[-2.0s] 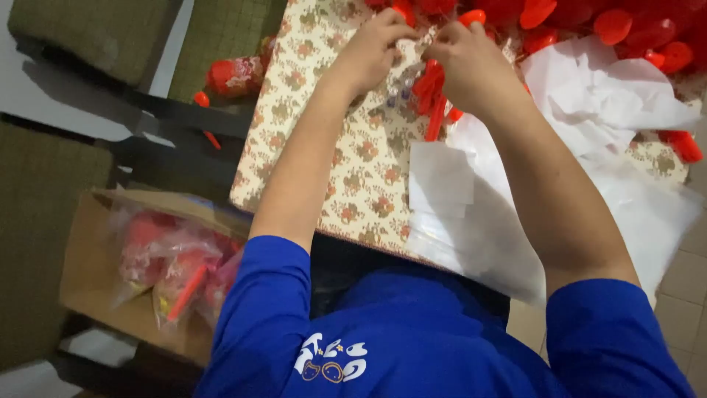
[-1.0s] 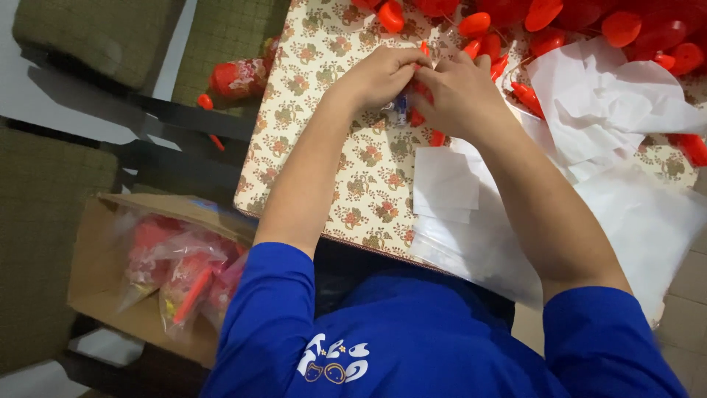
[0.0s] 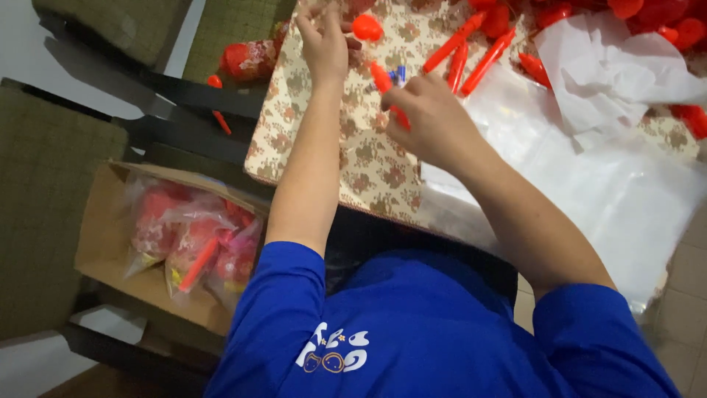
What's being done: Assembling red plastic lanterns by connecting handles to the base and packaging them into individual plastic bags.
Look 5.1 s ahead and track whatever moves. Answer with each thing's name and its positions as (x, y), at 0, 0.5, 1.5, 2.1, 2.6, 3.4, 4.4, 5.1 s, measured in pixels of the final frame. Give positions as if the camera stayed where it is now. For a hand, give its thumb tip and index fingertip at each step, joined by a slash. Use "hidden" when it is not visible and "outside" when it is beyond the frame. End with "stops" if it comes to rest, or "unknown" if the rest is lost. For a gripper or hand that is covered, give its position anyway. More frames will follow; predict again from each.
red plastic lantern with floral print: hidden (349, 91) (393, 148) stops
red tubular lantern handle: (390, 95) (387, 173) (418, 187) (420, 195) (421, 196) (422, 196) (427, 199) (477, 177)
red heart-shaped lantern connector: (368, 29) (344, 123) (360, 145) (364, 153) (372, 155) (373, 160) stops
left hand: (331, 7)/(326, 6) (328, 91)/(297, 65) (399, 174)/(407, 167) (399, 178)/(408, 171) (404, 184)/(413, 173) (404, 185)/(414, 173) (401, 178)/(408, 177) (406, 179)/(384, 201)
right hand: (391, 120)/(388, 112) (401, 196)/(393, 190) (444, 193)/(432, 217) (440, 207)/(429, 204) (448, 201)/(434, 223) (442, 208)/(443, 200) (431, 207)/(436, 196) (482, 190)/(476, 170)

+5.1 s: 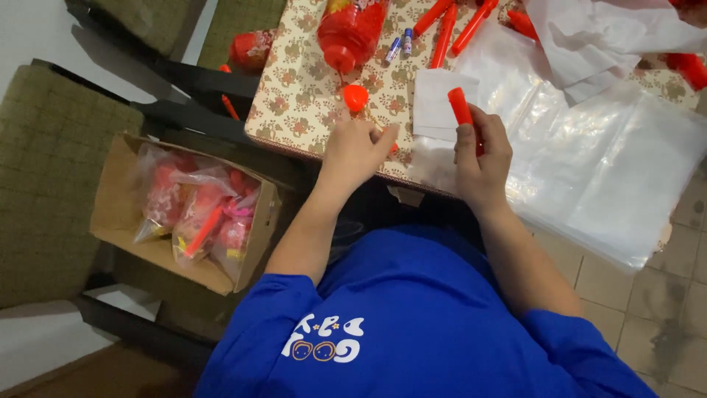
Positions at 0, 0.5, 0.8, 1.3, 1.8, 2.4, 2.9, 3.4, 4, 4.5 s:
red tubular lantern handle: (463, 114) (452, 109) (446, 113) (441, 123) (442, 128) (354, 101) (384, 129) (417, 132) (416, 136) (429, 129)
blue and white battery: (393, 50) (403, 39) (403, 55) (403, 94) (420, 111) hidden hidden hidden hidden hidden
blue and white battery: (408, 41) (408, 41) (408, 41) (408, 41) (408, 41) (408, 41) (402, 34) (466, 81) (448, 114) (443, 114)
left hand: (396, 127)/(377, 153) (388, 73)/(410, 45) (393, 64)/(399, 56) (396, 95)/(392, 76) (418, 116)/(421, 92) (357, 107)/(368, 93) (389, 139)/(388, 119) (426, 142)/(421, 118) (425, 144)/(425, 121) (430, 150)/(431, 121)
right hand: (467, 124)/(462, 109) (455, 120)/(453, 104) (448, 122)/(447, 104) (441, 127)/(443, 109) (438, 135)/(438, 115) (379, 93)/(374, 85) (408, 44)/(410, 25) (462, 88)/(463, 69) (451, 109)/(444, 108) (423, 135)/(419, 128)

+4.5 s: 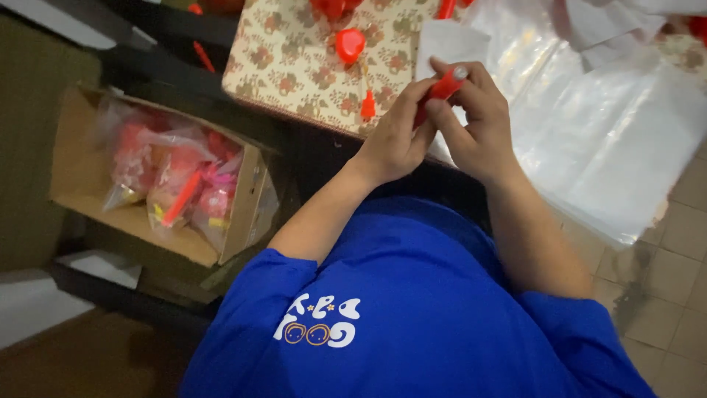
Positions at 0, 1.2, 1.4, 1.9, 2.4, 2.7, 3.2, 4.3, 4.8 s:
red tubular lantern handle: (440, 92) (414, 96) (410, 90) (403, 88) (404, 88) (409, 96) stops
red heart-shaped lantern connector: (350, 45) (392, 31) (384, 32) (365, 26) (370, 31) (364, 34) (378, 31) stops
left hand: (438, 116)/(442, 82) (412, 63)/(412, 51) (407, 63)/(409, 50) (395, 59)/(397, 49) (401, 63)/(397, 50) (404, 69)/(390, 59) (396, 64)/(404, 49) (389, 68)/(401, 55) (387, 72)/(402, 60)
right hand: (432, 99)/(428, 90) (411, 112)/(407, 91) (409, 112)/(406, 92) (401, 103)/(397, 82) (401, 101)/(397, 80) (399, 108)/(407, 80) (400, 107)/(411, 88) (405, 104)/(410, 103) (400, 108)/(403, 96)

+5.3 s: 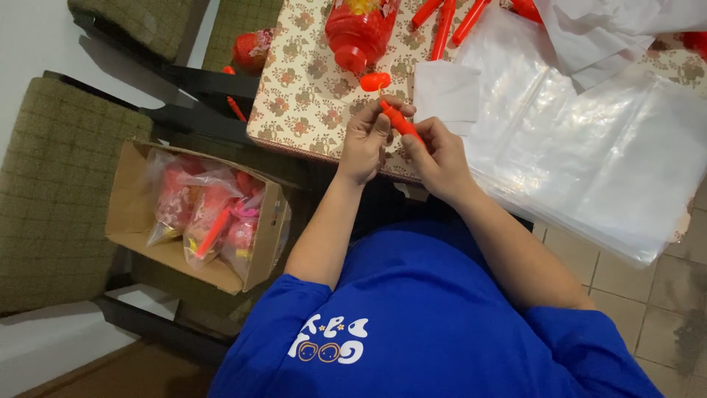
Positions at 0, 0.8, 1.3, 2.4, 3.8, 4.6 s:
left hand: (385, 113)/(397, 102) (388, 113)/(398, 97) (396, 116)/(400, 97) (392, 117)/(407, 102) (398, 118)/(411, 105) (400, 118)/(412, 105)

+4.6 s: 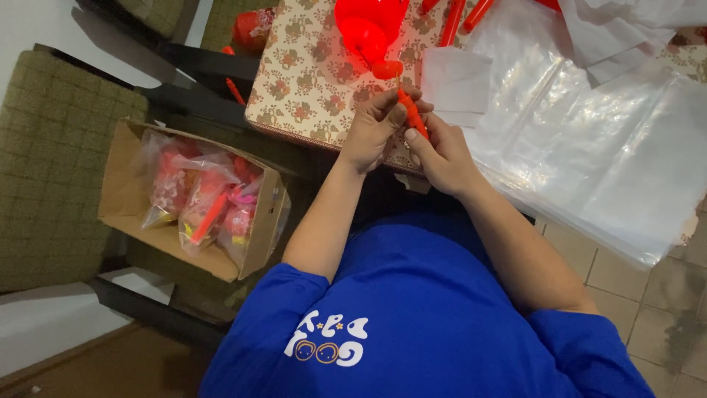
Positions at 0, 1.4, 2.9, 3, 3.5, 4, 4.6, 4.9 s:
red plastic lantern with floral print: (370, 22) (370, 22) (370, 22) (370, 22) (371, 51) (361, 87) (379, 111) (377, 123)
red tubular lantern handle: (414, 116) (414, 117) (448, 106) (449, 107) (449, 109) (511, 121) (488, 112) (489, 103)
red heart-shaped lantern connector: (387, 69) (387, 69) (387, 69) (387, 69) (387, 69) (422, 121) (441, 125) (442, 116)
left hand: (406, 105)/(419, 92) (404, 103)/(416, 93) (402, 104)/(414, 90) (403, 106)/(414, 91) (355, 49)/(351, 72) (343, 68)/(358, 60) (373, 122)/(316, 86) (411, 153)/(387, 111)
right hand: (407, 128)/(407, 140) (409, 128)/(408, 142) (485, 105)/(476, 102) (489, 106)/(478, 105) (493, 104)/(480, 106) (566, 116)/(547, 120) (534, 115)/(518, 116) (534, 109)/(515, 107)

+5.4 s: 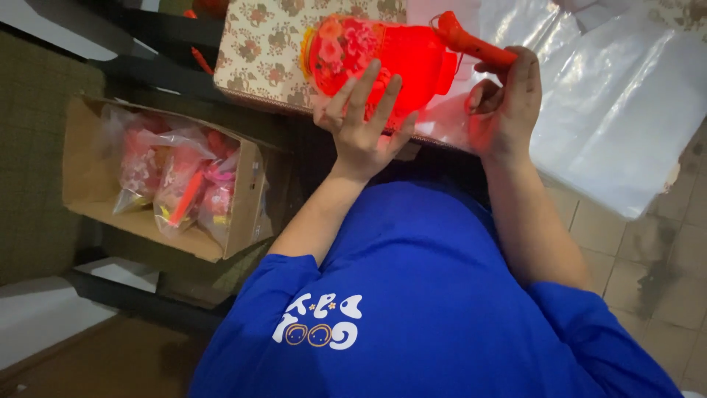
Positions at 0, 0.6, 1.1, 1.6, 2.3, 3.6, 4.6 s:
red plastic lantern with floral print: (379, 61) (379, 35) stops
red tubular lantern handle: (481, 49) (472, 52) (472, 48) (476, 49) (471, 57) (456, 76) (440, 63)
red heart-shaped lantern connector: (450, 27) outside stops
left hand: (418, 109)/(394, 80) (432, 137)/(435, 128) (429, 123)/(434, 120) (458, 98)/(467, 76) (453, 56)/(464, 32) (443, 71)/(453, 59) (419, 43)/(439, 22)
right hand: (530, 56)/(504, 56) (520, 58)/(497, 58) (518, 59)/(500, 57) (521, 65)/(508, 54) (515, 65)/(509, 60) (442, 79)/(460, 71) (469, 64)/(456, 79)

